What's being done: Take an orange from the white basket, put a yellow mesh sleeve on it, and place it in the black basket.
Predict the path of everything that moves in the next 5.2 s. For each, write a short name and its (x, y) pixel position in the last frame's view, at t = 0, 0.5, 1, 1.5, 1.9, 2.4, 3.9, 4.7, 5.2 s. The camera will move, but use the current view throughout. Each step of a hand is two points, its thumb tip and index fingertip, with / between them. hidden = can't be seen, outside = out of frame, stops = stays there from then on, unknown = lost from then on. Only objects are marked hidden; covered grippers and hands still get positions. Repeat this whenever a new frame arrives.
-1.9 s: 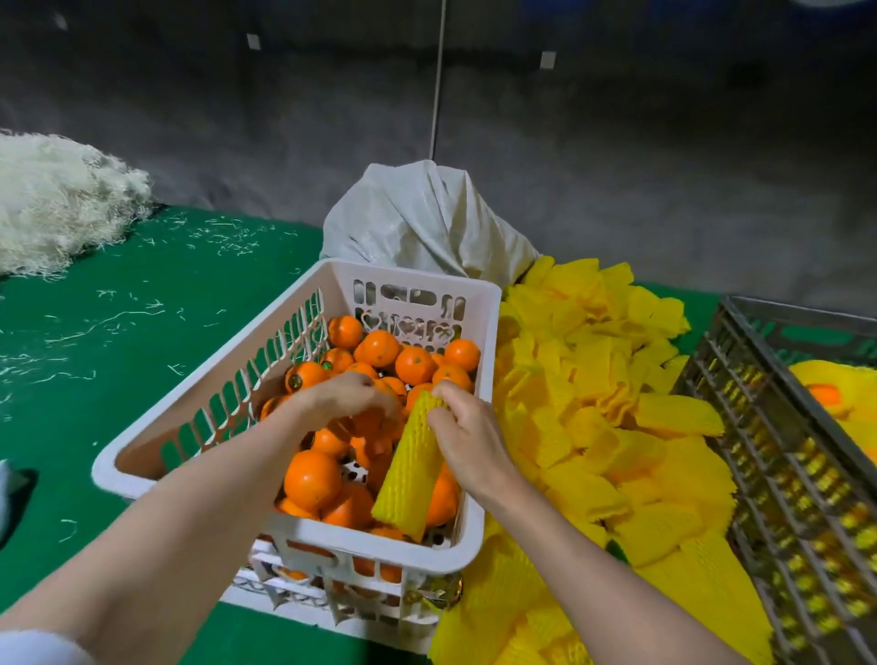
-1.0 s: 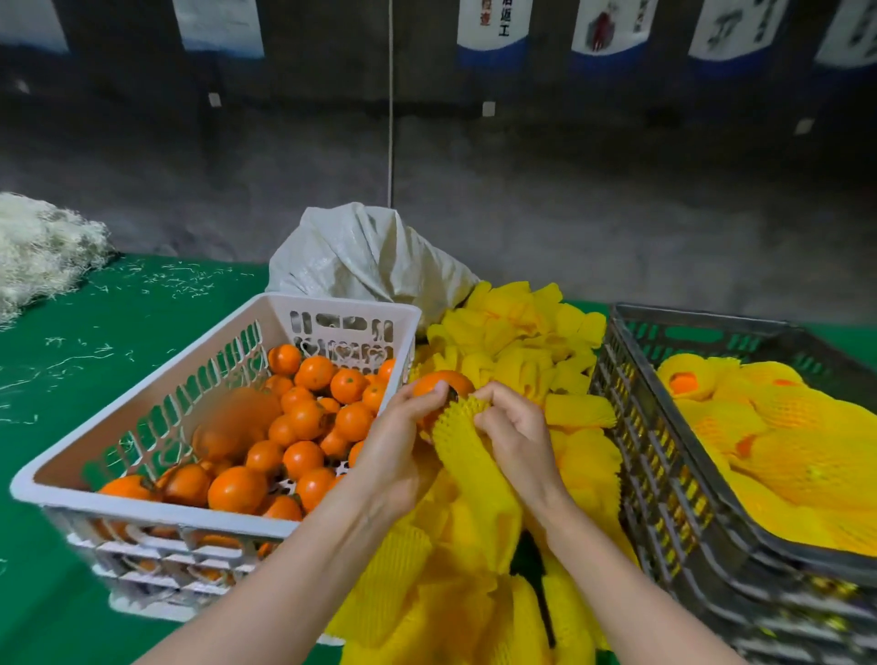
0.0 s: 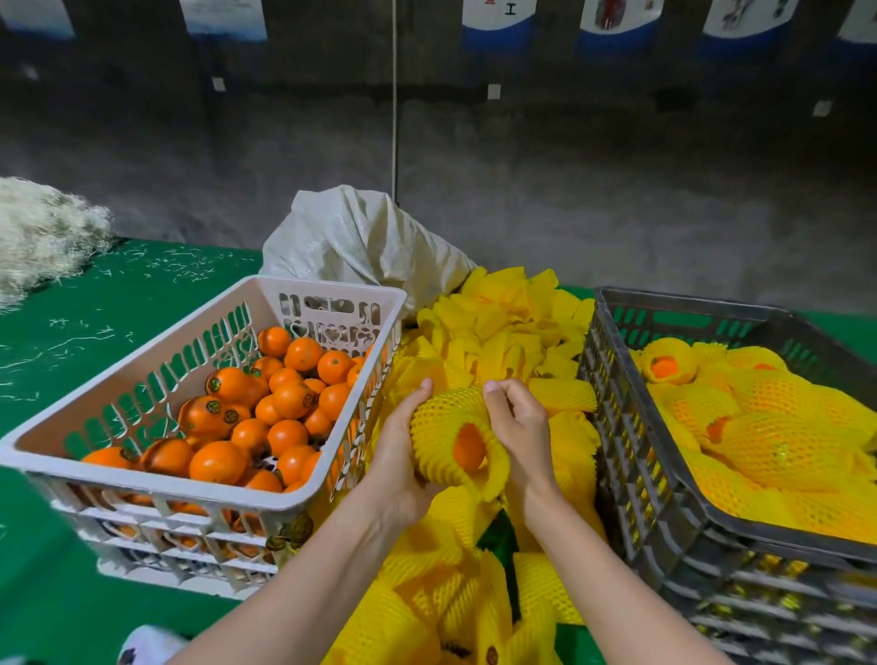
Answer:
orange: (452, 439) (459, 445) (455, 443) (472, 467) (609, 398) outside hidden hidden hidden
yellow mesh sleeve: (459, 440) (467, 446) (457, 446) (473, 468) (611, 398) outside hidden hidden hidden
yellow mesh sleeve: hidden hidden hidden hidden hidden hidden (460, 442) (258, 426) (277, 419)
left hand: (438, 379)/(465, 398) (453, 389)/(483, 414) (433, 384)/(436, 409) (468, 383)/(463, 424) (552, 412)/(573, 407) (756, 469)/(751, 450) (468, 446)/(463, 430) (237, 411)/(251, 400) (277, 400)/(285, 397)
right hand: (486, 383)/(492, 412) (474, 391)/(472, 420) (487, 390)/(449, 388) (479, 424)/(451, 414) (615, 363)/(596, 348) (876, 395)/outside (474, 430)/(476, 390) (276, 381)/(280, 375) (299, 374)/(284, 380)

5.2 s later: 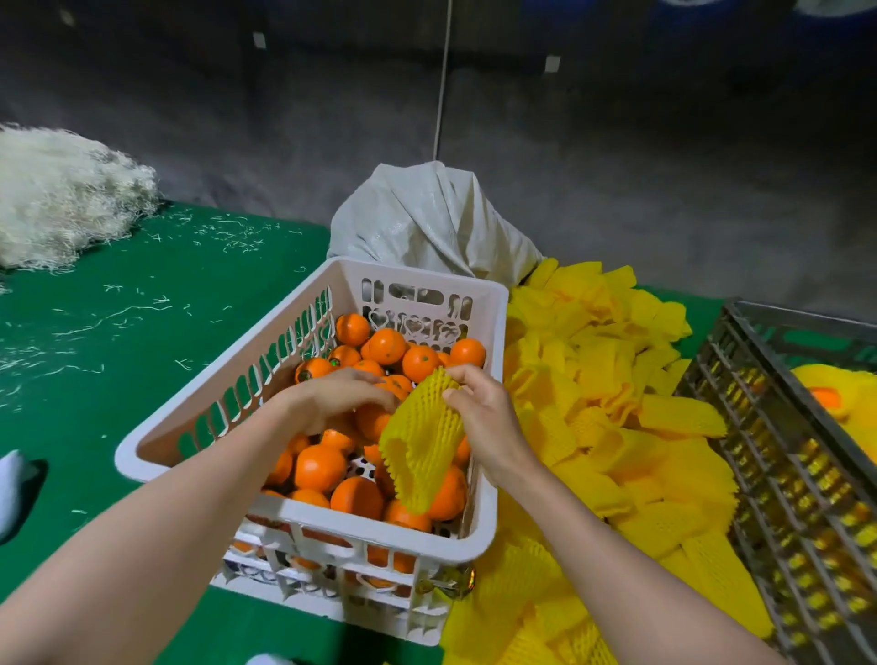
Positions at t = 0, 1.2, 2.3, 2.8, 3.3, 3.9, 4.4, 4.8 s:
orange: (374, 415) (716, 465) (723, 491) (734, 502) (761, 509) (834, 493) outside outside
yellow mesh sleeve: (421, 439) (780, 530) (736, 493) (742, 509) (761, 509) (835, 491) outside outside
left hand: (402, 410)/(401, 404) (728, 469)/(679, 422) (662, 407)/(685, 419) (643, 400)/(655, 484) (672, 405)/(636, 435) (722, 396)/(709, 401) outside outside
right hand: (442, 387)/(430, 394) (738, 422)/(737, 437) (696, 410)/(703, 442) (711, 421)/(637, 434) (720, 423)/(692, 433) (732, 458)/(752, 387) outside outside

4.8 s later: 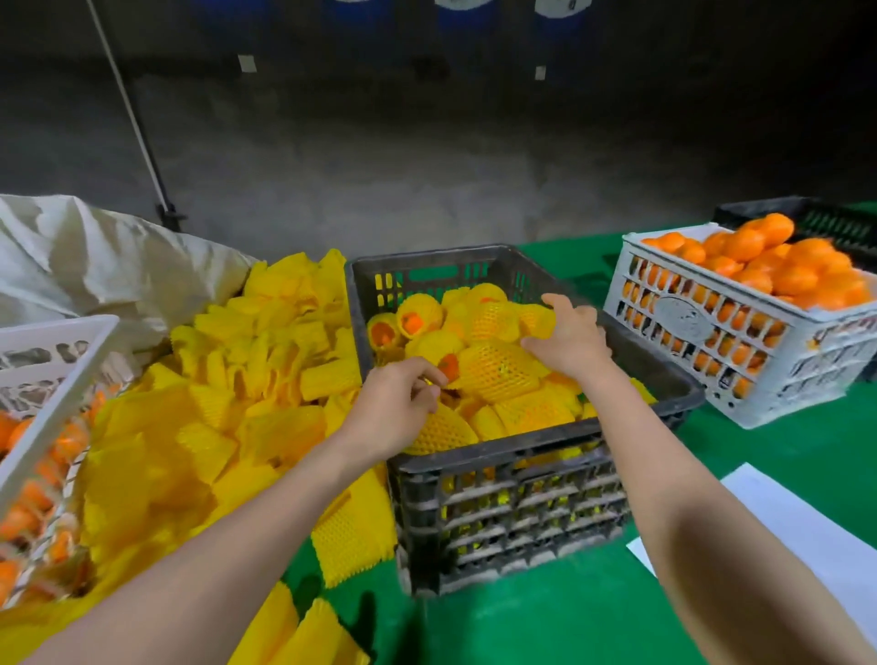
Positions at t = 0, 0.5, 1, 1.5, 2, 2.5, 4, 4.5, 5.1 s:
orange: (554, 336) (587, 367) stops
yellow mesh sleeve: (547, 330) (585, 364) stops
orange: hidden hidden hidden hidden hidden outside (168, 460) (207, 485) (204, 490)
yellow mesh sleeve: hidden hidden (169, 493) outside outside outside (146, 500) (218, 484) (208, 489)
left hand: (436, 381)/(448, 383) (241, 382)/(257, 378) (87, 497)/(88, 470) outside outside outside (133, 417)/(187, 431) (166, 421)/(192, 438) (164, 415)/(140, 487)
right hand: (523, 337)/(544, 298) (262, 454)/(256, 437) (207, 475)/(203, 447) outside outside outside (169, 431)/(191, 459) (244, 411)/(236, 451) (227, 414)/(178, 449)

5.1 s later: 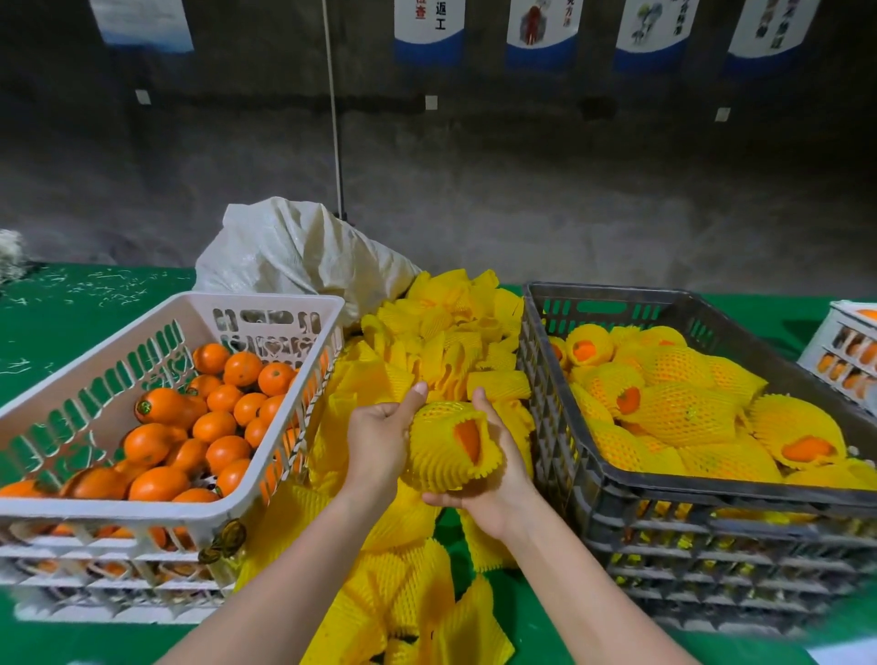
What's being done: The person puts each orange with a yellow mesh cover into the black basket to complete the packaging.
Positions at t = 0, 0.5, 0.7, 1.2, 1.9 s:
orange: (449, 446) (446, 440) (448, 440) (460, 426) (604, 336)
yellow mesh sleeve: (452, 446) (446, 438) (447, 440) (459, 426) (603, 333)
left hand: (423, 381)/(411, 430) (425, 376)/(438, 406) (449, 386)/(479, 402) (433, 382)/(460, 391) (569, 384)/(554, 388)
right hand: (476, 391)/(436, 408) (469, 388)/(452, 396) (464, 405)/(459, 400) (433, 442)/(452, 384) (588, 312)/(614, 301)

